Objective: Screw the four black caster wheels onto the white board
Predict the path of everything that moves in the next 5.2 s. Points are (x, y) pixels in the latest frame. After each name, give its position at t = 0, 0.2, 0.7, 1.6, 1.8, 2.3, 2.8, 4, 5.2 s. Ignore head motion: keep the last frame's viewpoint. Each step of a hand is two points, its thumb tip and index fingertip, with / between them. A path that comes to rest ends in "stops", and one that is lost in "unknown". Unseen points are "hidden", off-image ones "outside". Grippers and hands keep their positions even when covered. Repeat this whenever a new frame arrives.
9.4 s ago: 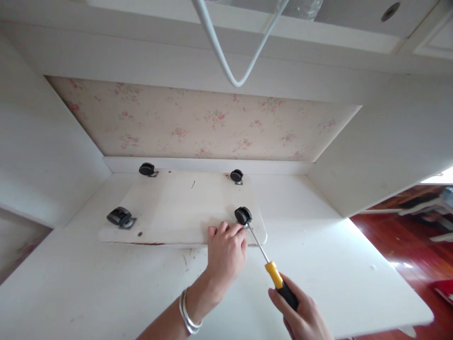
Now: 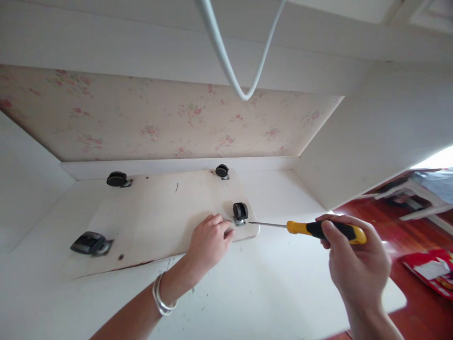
yellow and black screwdriver: (309, 234) (292, 222) (290, 220) (271, 202) (266, 199) (263, 202) (261, 203) stops
left hand: (232, 230)/(232, 230) (233, 225)/(233, 225) (234, 223)/(235, 227) (241, 240)/(239, 232) (242, 248)/(241, 231) (232, 240)/(239, 231) stops

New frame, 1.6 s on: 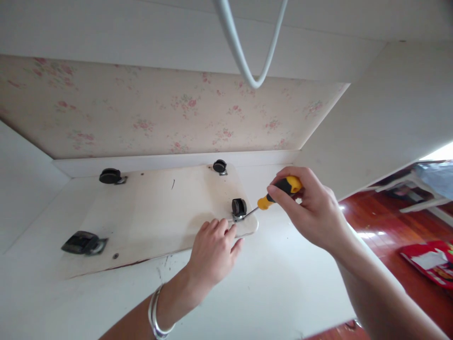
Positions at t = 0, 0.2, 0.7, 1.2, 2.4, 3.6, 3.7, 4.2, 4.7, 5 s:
yellow and black screwdriver: (268, 199) (263, 196) (260, 199) (258, 201) (259, 202) (256, 202) stops
left hand: (238, 238)/(236, 229) (239, 245)/(238, 228) (229, 237)/(236, 228) (229, 237)/(236, 227) (229, 237)/(235, 228) (228, 237)/(236, 227) (228, 237)/(236, 226) (228, 238)/(236, 227) (226, 244)/(238, 231) (226, 247)/(238, 234)
right hand: (271, 189)/(276, 180) (273, 185)/(266, 172) (269, 188)/(260, 165) (265, 195)/(270, 183) (261, 195)/(268, 181) (257, 195)/(276, 187) (257, 196)/(263, 181) (256, 196)/(266, 187) (253, 197)/(262, 184) (254, 195)/(266, 182)

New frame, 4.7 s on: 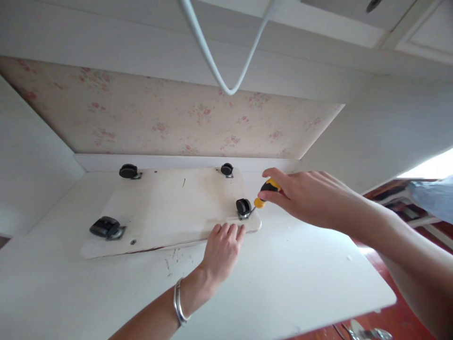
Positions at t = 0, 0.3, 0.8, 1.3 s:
left hand: (233, 238)/(244, 227) (233, 241)/(244, 229) (230, 242)/(241, 229) (190, 286)/(198, 268)

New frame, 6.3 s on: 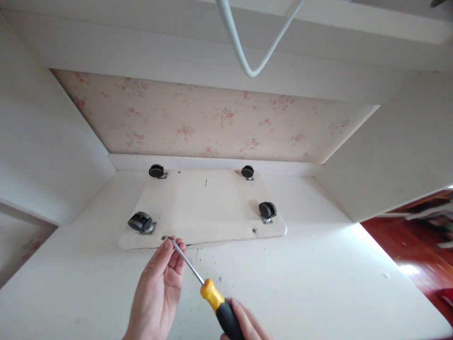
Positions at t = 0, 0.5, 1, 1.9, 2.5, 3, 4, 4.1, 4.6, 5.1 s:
yellow and black screwdriver: hidden hidden hidden (306, 218) (296, 210) (280, 197) (275, 196) (278, 199) stops
small metal screw: (171, 239) (180, 237) (210, 230) (263, 219) (263, 219) hidden hidden hidden hidden hidden
left hand: (172, 246)/(171, 240) (181, 246)/(181, 239) (197, 258)/(200, 262) (202, 224)/(201, 238) stops

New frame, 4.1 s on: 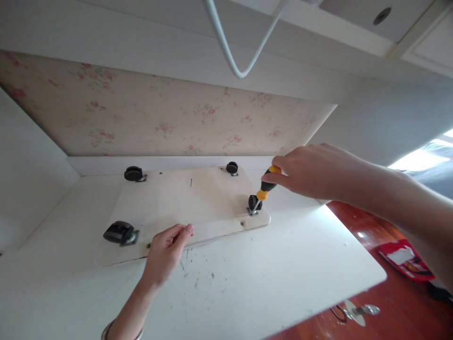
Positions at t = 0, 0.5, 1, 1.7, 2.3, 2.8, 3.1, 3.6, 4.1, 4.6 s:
right hand: (266, 176)/(280, 177) (260, 174)/(286, 180) (270, 188)/(272, 186) (267, 187)/(266, 178) (265, 192)/(263, 180) (268, 186)/(279, 180) (265, 186)/(279, 183) (268, 194)/(265, 184) (268, 193)/(268, 185) (265, 189)/(278, 184)

